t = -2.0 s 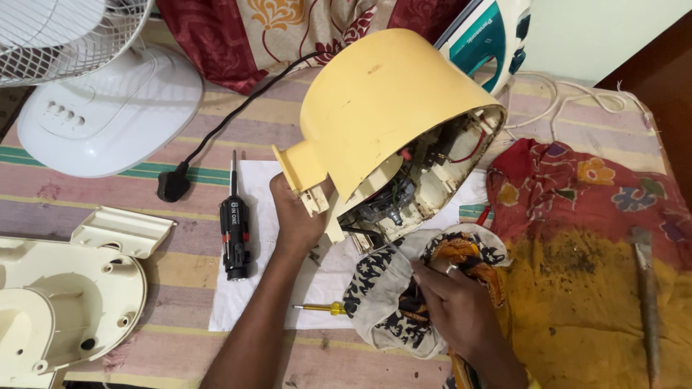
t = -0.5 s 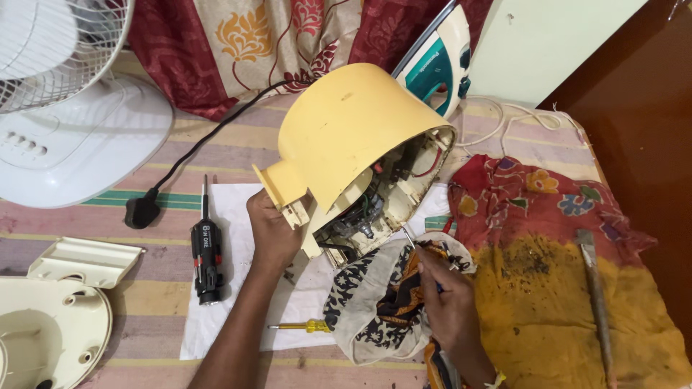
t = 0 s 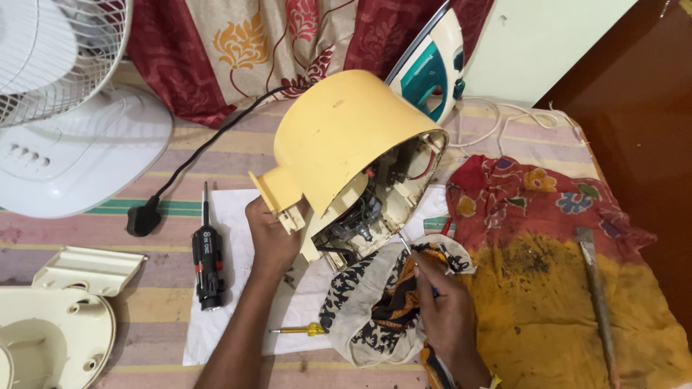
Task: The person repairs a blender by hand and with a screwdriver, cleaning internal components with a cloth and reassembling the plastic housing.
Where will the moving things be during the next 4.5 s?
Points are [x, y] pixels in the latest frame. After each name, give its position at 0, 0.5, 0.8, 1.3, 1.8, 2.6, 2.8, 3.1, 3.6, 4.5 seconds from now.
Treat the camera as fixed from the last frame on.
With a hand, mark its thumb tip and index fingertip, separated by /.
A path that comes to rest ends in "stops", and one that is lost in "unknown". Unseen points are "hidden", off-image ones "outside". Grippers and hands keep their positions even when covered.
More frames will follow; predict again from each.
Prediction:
yellow blender body: [355, 165] [354, 164] [348, 163] [362, 166] [365, 165] [368, 162] [369, 162] [371, 162] [364, 164] [364, 165]
blue-handled screwdriver: [417, 263] [415, 261] [411, 269] [409, 250] [404, 249] [396, 248] [394, 247] [401, 244] [413, 239] [419, 231]
left hand: [304, 195]/[306, 206] [305, 196]/[308, 199] [300, 194]/[303, 203] [307, 200]/[313, 202] [306, 200]/[311, 191] [303, 203]/[316, 189] stops
right hand: [420, 275]/[416, 256] [415, 277]/[411, 256] [415, 288]/[407, 267] [421, 274]/[412, 250] [406, 290]/[395, 262] [416, 283]/[387, 272] [411, 272]/[398, 250] [390, 281]/[371, 254] [429, 270]/[422, 243] [439, 264]/[425, 233]

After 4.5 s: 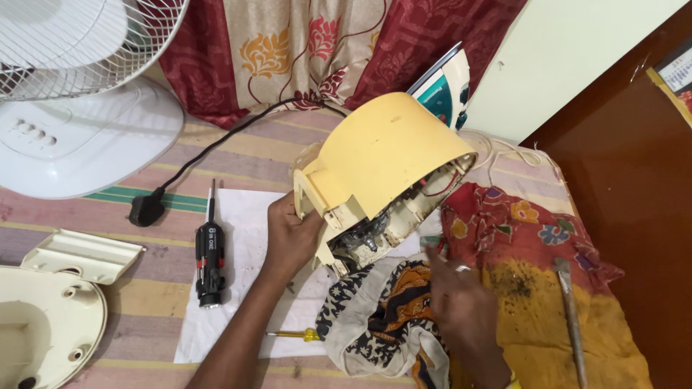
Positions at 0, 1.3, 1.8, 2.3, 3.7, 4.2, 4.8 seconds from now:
yellow blender body: [382, 180] [379, 186] [374, 186] [375, 188] [363, 184] stops
blue-handled screwdriver: [425, 246] [437, 234] [447, 228] hidden [458, 219] [449, 205] [459, 210]
right hand: [441, 279]/[431, 248] [455, 263]/[447, 235] [466, 260]/[453, 239] [471, 250]/[460, 227] [462, 243]/[467, 204] [460, 239]/[456, 205] [475, 236]/[467, 210]

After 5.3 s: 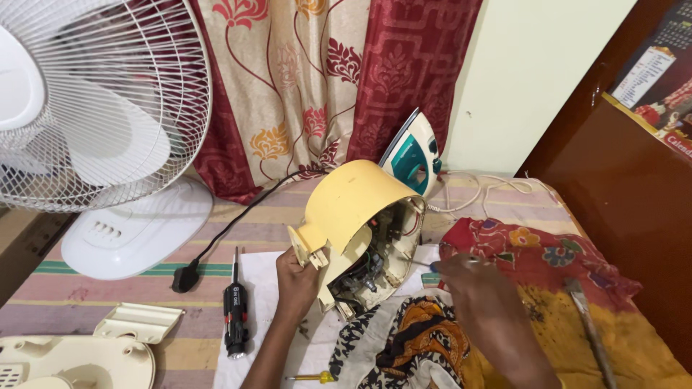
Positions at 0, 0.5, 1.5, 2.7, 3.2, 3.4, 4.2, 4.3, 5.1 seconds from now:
yellow blender body: [359, 236] [359, 235] [398, 256] [397, 284] [392, 284] [392, 283] [377, 222] [372, 211] [354, 222]
blue-handled screwdriver: [432, 267] [435, 265] [504, 344] [418, 215] [465, 216] [453, 228] [603, 322] [566, 317] [373, 286]
left hand: [324, 252]/[328, 245] [325, 251]/[329, 247] [361, 266]/[383, 249] [380, 299]/[388, 284] [373, 303]/[383, 283] [374, 301]/[383, 284] [329, 241]/[335, 218] [324, 240]/[329, 230] [322, 242]/[321, 241]
right hand: [451, 277]/[437, 265] [451, 285]/[446, 267] [509, 357]/[511, 341] [405, 232]/[407, 229] [439, 242]/[440, 237] [432, 252]/[430, 252] [571, 333]/[567, 307] [551, 343]/[551, 305] [381, 301]/[378, 297]

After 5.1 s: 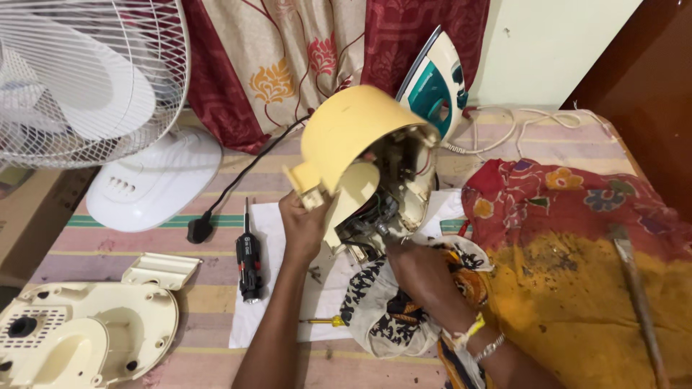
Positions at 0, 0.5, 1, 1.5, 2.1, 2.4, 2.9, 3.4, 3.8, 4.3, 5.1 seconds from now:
yellow blender body: [365, 170] [344, 174] [391, 169] [393, 169] [373, 170] [344, 177] [366, 171] [367, 169] [368, 169] [362, 177] [375, 179]
blue-handled screwdriver: [387, 237] [407, 237] [430, 250] [404, 225] [411, 246] [400, 246] [381, 248] [390, 256] [398, 263] [389, 239] hidden
left hand: [331, 192]/[332, 191] [325, 193]/[317, 184] [348, 187]/[351, 179] [344, 192]/[346, 175] [335, 196]/[335, 191] [316, 200]/[311, 192] [326, 196]/[330, 198] [327, 195]/[328, 190] [327, 196]/[330, 193] [326, 200]/[330, 193] [327, 188]/[334, 173]
right hand: [395, 251]/[392, 248] [425, 258]/[415, 240] [433, 260]/[435, 250] [415, 238]/[408, 228] [414, 256]/[413, 242] [413, 259]/[408, 246] [408, 275]/[388, 246] [392, 254]/[377, 235] [411, 280]/[402, 263] [399, 257]/[394, 241] [418, 271]/[415, 256]

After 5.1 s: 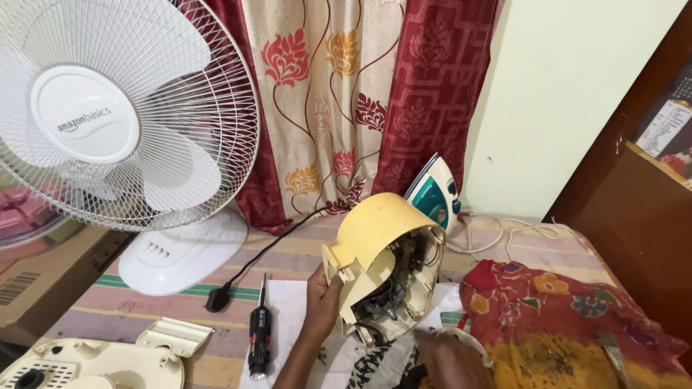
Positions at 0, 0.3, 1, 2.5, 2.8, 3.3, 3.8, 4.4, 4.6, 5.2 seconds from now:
yellow blender body: [385, 267] [386, 266] [381, 254] [361, 252] [374, 254] [384, 255] [386, 257] [381, 256] stops
blue-handled screwdriver: hidden hidden [515, 373] [539, 388] stops
black, white and orange patterned cloth: [405, 362] [405, 362] [405, 362] [416, 365] [402, 371] [405, 380] outside [419, 387] [419, 384] outside
left hand: [342, 273]/[349, 260] [345, 271]/[352, 262] [345, 278]/[344, 270] [325, 273]/[326, 266] [332, 275]/[334, 265] [342, 273]/[344, 262] [343, 271]/[346, 262] [337, 275]/[339, 262] stops
right hand: [425, 360]/[421, 344] [426, 348]/[413, 327] [506, 383]/[503, 360] [389, 367]/[391, 344] [377, 366]/[383, 343] [368, 346]/[380, 332] [390, 371]/[399, 356] [395, 348]/[402, 350] [400, 348]/[405, 347] [401, 353]/[403, 351]

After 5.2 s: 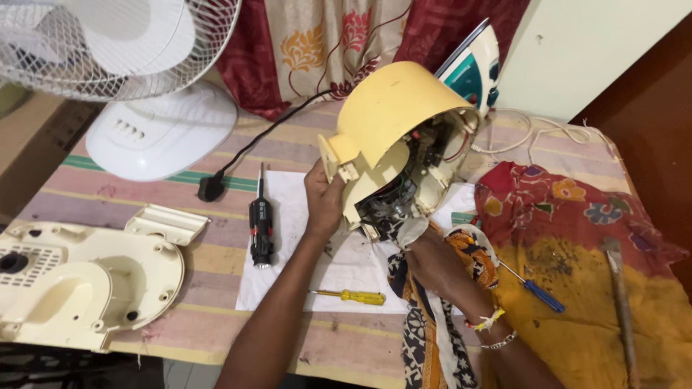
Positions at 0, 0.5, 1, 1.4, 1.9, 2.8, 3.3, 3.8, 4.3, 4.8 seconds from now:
black, white and orange patterned cloth: [437, 290] [431, 281] [433, 288] [435, 292] [434, 289] [432, 289] [418, 283] [427, 288] [406, 291] [408, 281]
right hand: [408, 250]/[409, 248] [404, 256]/[404, 262] [392, 264]/[390, 263] [398, 263]/[408, 264] [380, 255]/[388, 255] [387, 258]/[400, 278] [350, 251]/[361, 257] [381, 270]/[396, 285] [379, 252]/[392, 276] [363, 227]/[370, 243]

